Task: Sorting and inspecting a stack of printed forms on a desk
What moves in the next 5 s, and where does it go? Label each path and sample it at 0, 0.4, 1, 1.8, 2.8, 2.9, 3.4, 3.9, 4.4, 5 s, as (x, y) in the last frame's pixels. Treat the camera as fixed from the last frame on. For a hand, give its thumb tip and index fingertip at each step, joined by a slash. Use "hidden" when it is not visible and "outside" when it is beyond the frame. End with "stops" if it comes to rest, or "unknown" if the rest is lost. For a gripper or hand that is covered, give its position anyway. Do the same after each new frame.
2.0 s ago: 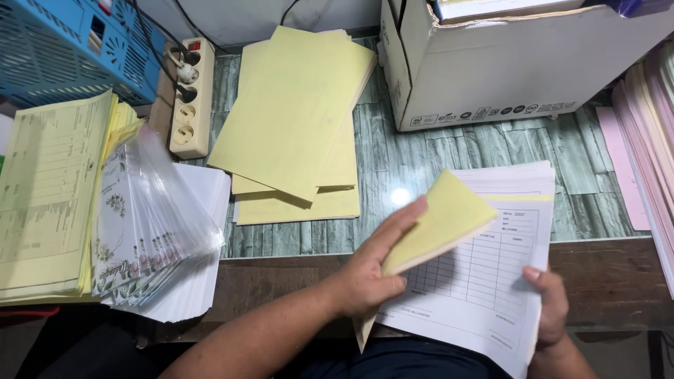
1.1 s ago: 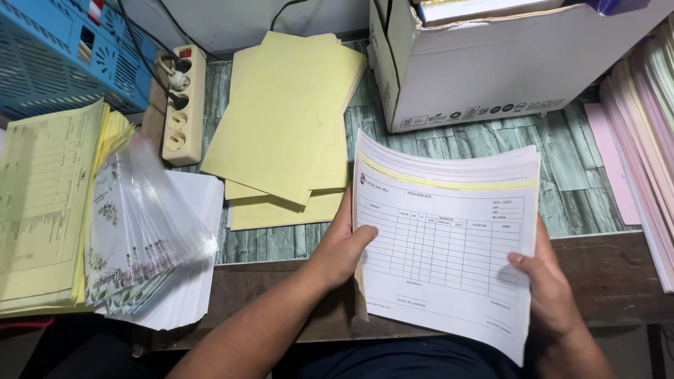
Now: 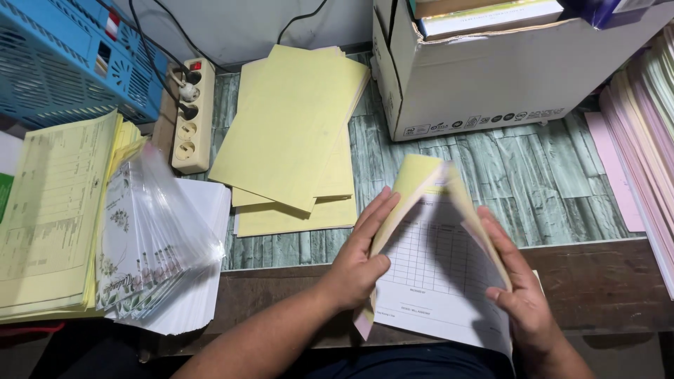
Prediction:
stack of printed forms: (440, 263) (453, 259) (452, 261) (444, 249) (473, 208) (479, 206) (478, 197) (434, 174) (458, 151) (495, 153)
left hand: (388, 256)/(381, 186) (393, 269)/(390, 190) (395, 271)/(389, 191) (356, 222)/(368, 194) (351, 215)/(347, 196) (360, 210)/(348, 189) (358, 214)/(359, 197) (365, 226)/(374, 196) (379, 204)/(352, 205) (395, 186)/(371, 145)
right hand: (497, 285)/(499, 218) (516, 267)/(514, 225) (497, 276)/(526, 203) (526, 252)/(522, 220) (574, 231)/(606, 222) (563, 231)/(596, 213) (559, 231)/(575, 207) (505, 246)/(509, 224) (516, 235)/(534, 206) (530, 192)/(559, 166)

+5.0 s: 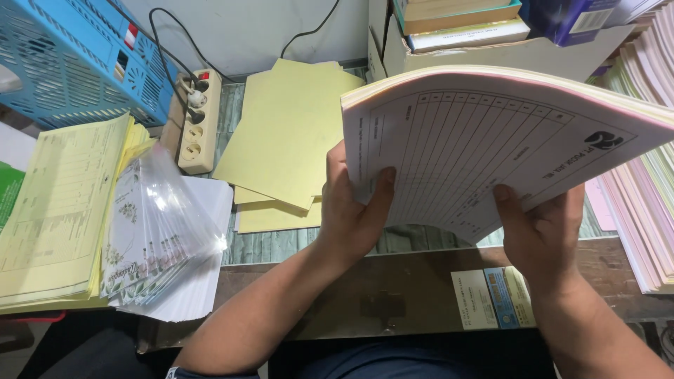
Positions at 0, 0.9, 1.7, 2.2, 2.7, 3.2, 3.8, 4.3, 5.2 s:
stack of printed forms: (474, 147) (489, 177) (453, 189) (450, 223) (443, 239) (438, 242) (425, 250) (428, 248) (433, 248)
left hand: (387, 175)/(367, 140) (345, 197)/(344, 199) (353, 203)/(346, 181) (358, 220)/(354, 185) (370, 230)/(379, 190) (382, 223)/(368, 176) (376, 237)/(374, 178) (371, 237)/(362, 180) (378, 243)/(382, 182)
right hand: (507, 184)/(530, 160) (575, 208)/(612, 186) (518, 228)/(526, 221) (540, 244)/(543, 197) (510, 248)/(510, 192) (503, 251)/(507, 195) (498, 278)/(485, 214) (504, 272)/(497, 229) (508, 281)/(505, 221)

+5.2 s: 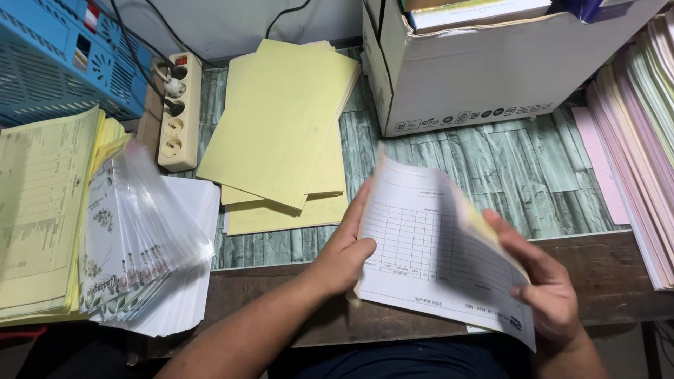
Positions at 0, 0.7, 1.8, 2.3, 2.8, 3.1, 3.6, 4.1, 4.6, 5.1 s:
stack of printed forms: (437, 253) (475, 202) (461, 188) (401, 169) (420, 164) (467, 161) (456, 160) (470, 136) (494, 154) (479, 197)
left hand: (377, 249)/(381, 181) (349, 218)/(345, 187) (351, 201)/(348, 172) (352, 193)/(318, 176) (356, 220)/(331, 192) (363, 218)/(344, 202) (356, 210)/(343, 190) (370, 214)/(362, 190) (341, 199)/(339, 183) (341, 202)/(340, 184)
right hand: (518, 286)/(516, 221) (567, 227)/(609, 200) (546, 214)/(563, 191) (454, 251)/(475, 211) (484, 231)/(493, 185) (474, 225)/(499, 190) (469, 209)/(487, 174) (490, 199)/(508, 182) (562, 213)/(588, 186) (563, 229)/(580, 211)

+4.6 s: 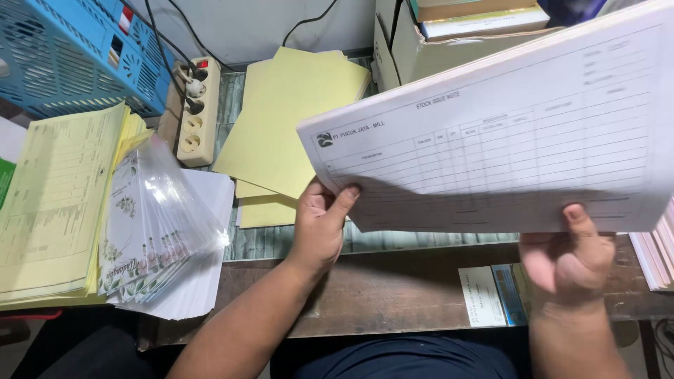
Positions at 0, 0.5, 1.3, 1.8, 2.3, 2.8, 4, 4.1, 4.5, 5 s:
stack of printed forms: (500, 153) (485, 195) (475, 195) (478, 185) (471, 182) (476, 181) (478, 185) (477, 181) (475, 182) (471, 241)
left hand: (356, 191)/(353, 177) (356, 193)/(356, 177) (360, 200)/(348, 179) (369, 205)/(354, 189) (362, 196)/(360, 180) (362, 195)/(357, 178) (375, 197)/(363, 170) (373, 197)/(364, 179) (368, 193)/(358, 177) (360, 209)/(366, 183)
right hand: (563, 211)/(587, 186) (564, 229)/(580, 214) (543, 216)/(579, 191) (541, 222)/(575, 202) (536, 212)/(553, 194) (539, 216)/(573, 193) (528, 218)/(550, 193) (537, 225)/(558, 201) (532, 215)/(565, 194) (564, 260)/(552, 233)

